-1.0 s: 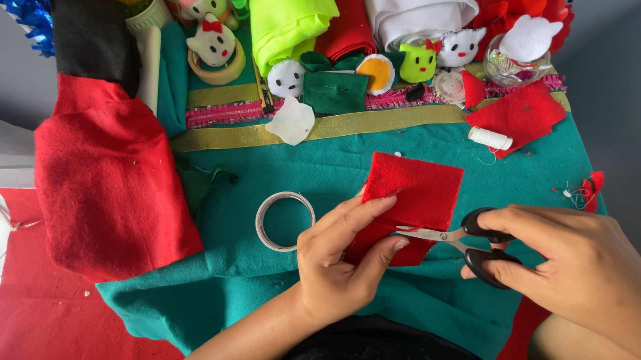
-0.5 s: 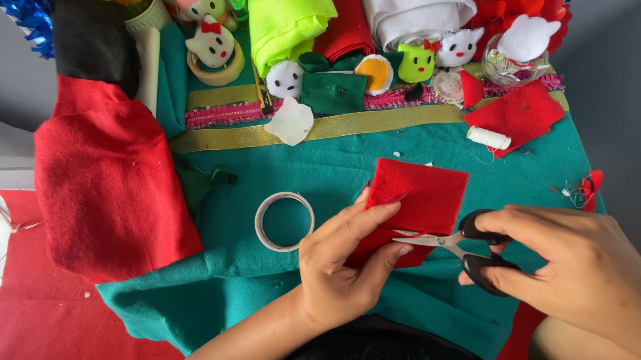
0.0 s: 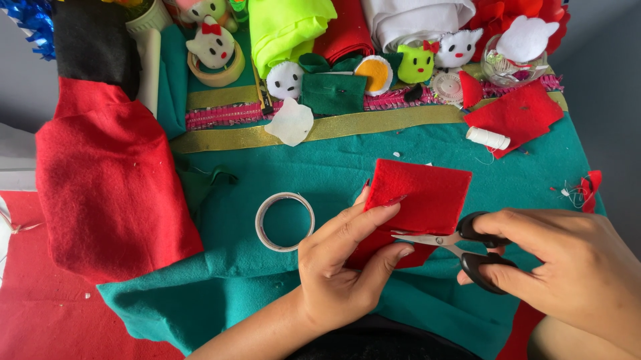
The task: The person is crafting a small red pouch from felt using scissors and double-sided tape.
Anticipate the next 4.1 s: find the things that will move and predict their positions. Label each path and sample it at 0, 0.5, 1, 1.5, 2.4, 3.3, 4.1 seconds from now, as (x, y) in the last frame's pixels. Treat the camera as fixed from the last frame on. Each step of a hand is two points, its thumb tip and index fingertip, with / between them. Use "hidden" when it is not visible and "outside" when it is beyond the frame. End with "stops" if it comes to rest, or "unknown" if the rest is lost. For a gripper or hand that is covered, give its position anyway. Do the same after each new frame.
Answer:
black-handled scissors: (456, 244) (453, 245) (450, 244) (448, 245) (443, 244) (446, 244) (438, 245)
left hand: (407, 247)/(392, 208) (410, 248)/(386, 200) (406, 253)/(364, 187) (403, 254)/(355, 187) (402, 253)/(356, 184) (404, 252)/(361, 185) (409, 252)/(368, 192)
right hand: (478, 266)/(476, 235) (473, 271)/(468, 236) (471, 267)/(471, 237) (463, 272)/(474, 237) (462, 273)/(470, 233) (470, 270)/(472, 231) (462, 272)/(459, 234)

